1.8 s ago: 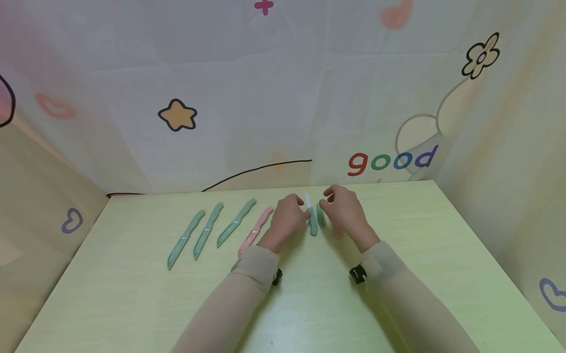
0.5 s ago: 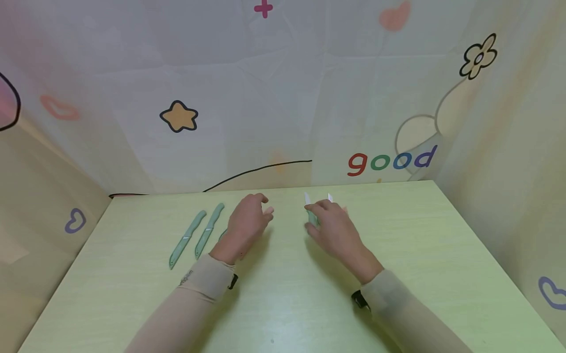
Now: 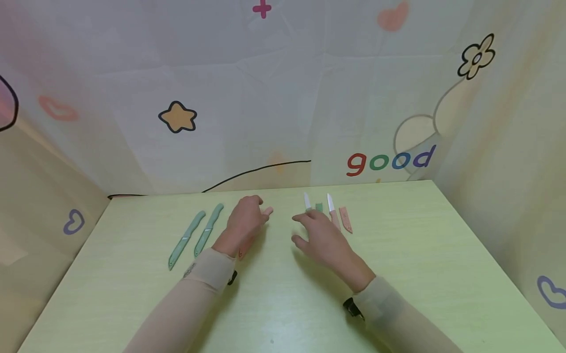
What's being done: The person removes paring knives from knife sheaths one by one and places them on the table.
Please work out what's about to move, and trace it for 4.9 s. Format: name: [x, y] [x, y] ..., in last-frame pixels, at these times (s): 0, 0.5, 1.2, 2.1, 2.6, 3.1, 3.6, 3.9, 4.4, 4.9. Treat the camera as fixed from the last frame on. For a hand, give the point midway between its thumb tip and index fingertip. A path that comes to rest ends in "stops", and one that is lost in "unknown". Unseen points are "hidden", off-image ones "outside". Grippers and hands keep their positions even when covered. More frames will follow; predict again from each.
pink paring knife: [268, 213] [268, 213] [270, 212] [263, 225] [262, 222] [265, 221] [271, 221] [276, 221] [279, 221] [281, 214]
pink knife sheath: hidden hidden hidden [263, 249] [273, 245] [283, 243] [288, 232] [292, 227] [292, 222] [292, 215]
right hand: [295, 225] [289, 229] [284, 233] [275, 236] [274, 235] [280, 233] [289, 229] [292, 225] [294, 220] [295, 214]

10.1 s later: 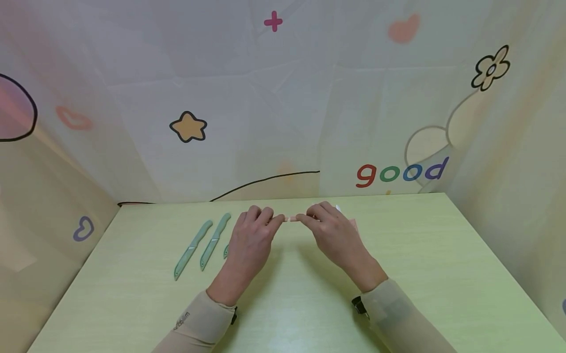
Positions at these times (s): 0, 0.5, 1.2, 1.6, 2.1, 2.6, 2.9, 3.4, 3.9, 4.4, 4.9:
pink paring knife: [285, 219] [284, 218] [283, 218] [283, 217] [280, 217] [279, 216] [276, 215] [273, 213] [272, 211] [273, 210] [279, 206]
pink knife sheath: [294, 219] [295, 218] [296, 218] [298, 217] [299, 216] [302, 215] [303, 214] [306, 211] [312, 206] stops
left hand: [278, 217] [278, 217] [277, 216] [277, 216] [279, 215] [276, 214] [274, 214] [269, 212] [268, 211] [272, 211] [283, 206]
right hand: [307, 217] [307, 217] [309, 217] [310, 216] [310, 215] [311, 215] [312, 214] [314, 213] [318, 208] [315, 204] [313, 198]

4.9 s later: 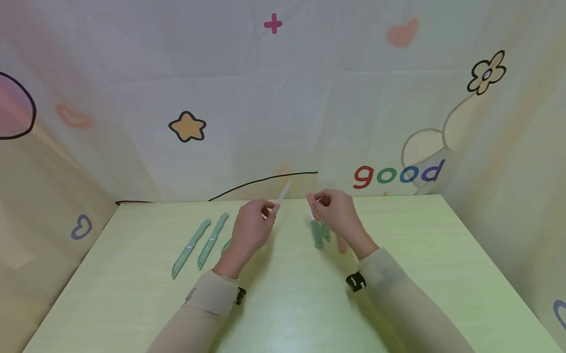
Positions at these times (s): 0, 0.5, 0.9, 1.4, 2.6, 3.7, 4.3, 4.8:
pink paring knife: [277, 206] [287, 210] [292, 218] [293, 225] stops
pink knife sheath: [312, 204] [308, 211] [305, 220] [301, 223] stops
left hand: [281, 206] [288, 211] [291, 217] [294, 222] [292, 226] [265, 214] [257, 210] [258, 215]
right hand: [311, 199] [309, 203] [311, 215] [308, 218] [307, 225] [298, 226] [285, 236] [274, 237]

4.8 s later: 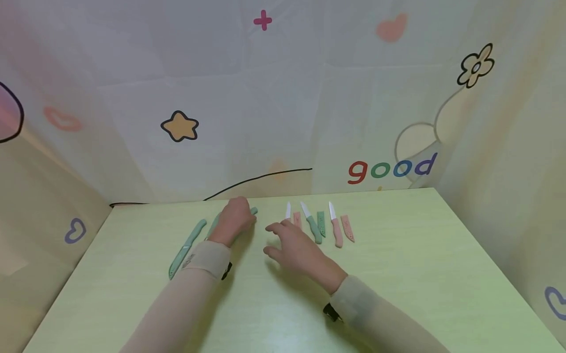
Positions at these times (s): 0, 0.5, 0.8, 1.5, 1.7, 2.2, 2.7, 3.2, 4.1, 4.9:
green paring knife: [253, 212] [253, 213] [240, 230] [252, 227] [253, 224] [261, 219] [271, 220] [275, 221] [275, 216] [277, 216]
green knife sheath: hidden hidden [232, 247] [251, 247] [256, 243] [274, 238] [286, 232] [291, 225] [288, 216] [287, 215]
left hand: [254, 214] [253, 215] [251, 216] [257, 207] [257, 204] [259, 201] [263, 207] [269, 213] stops
right hand: [270, 234] [265, 235] [262, 236] [258, 237] [260, 237] [274, 231] [287, 227] [294, 222] [297, 214] [296, 213]

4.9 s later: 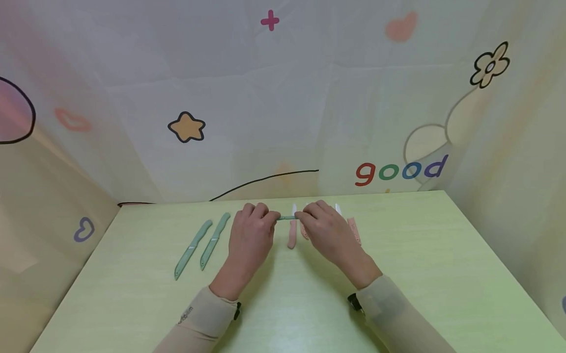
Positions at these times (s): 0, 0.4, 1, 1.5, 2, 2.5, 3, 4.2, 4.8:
green paring knife: [283, 218] [283, 216] [284, 215] [283, 215] [283, 215] [282, 214] [281, 215] [275, 212] [273, 211]
green knife sheath: [293, 217] [293, 216] [292, 215] [293, 215] [293, 215] [295, 214] [297, 214] [301, 210] [303, 210]
left hand: [279, 215] [278, 215] [277, 214] [277, 214] [277, 214] [275, 213] [274, 213] [269, 210] [267, 210]
right hand: [302, 215] [304, 215] [304, 214] [304, 214] [305, 214] [305, 214] [307, 214] [310, 212] [313, 210]

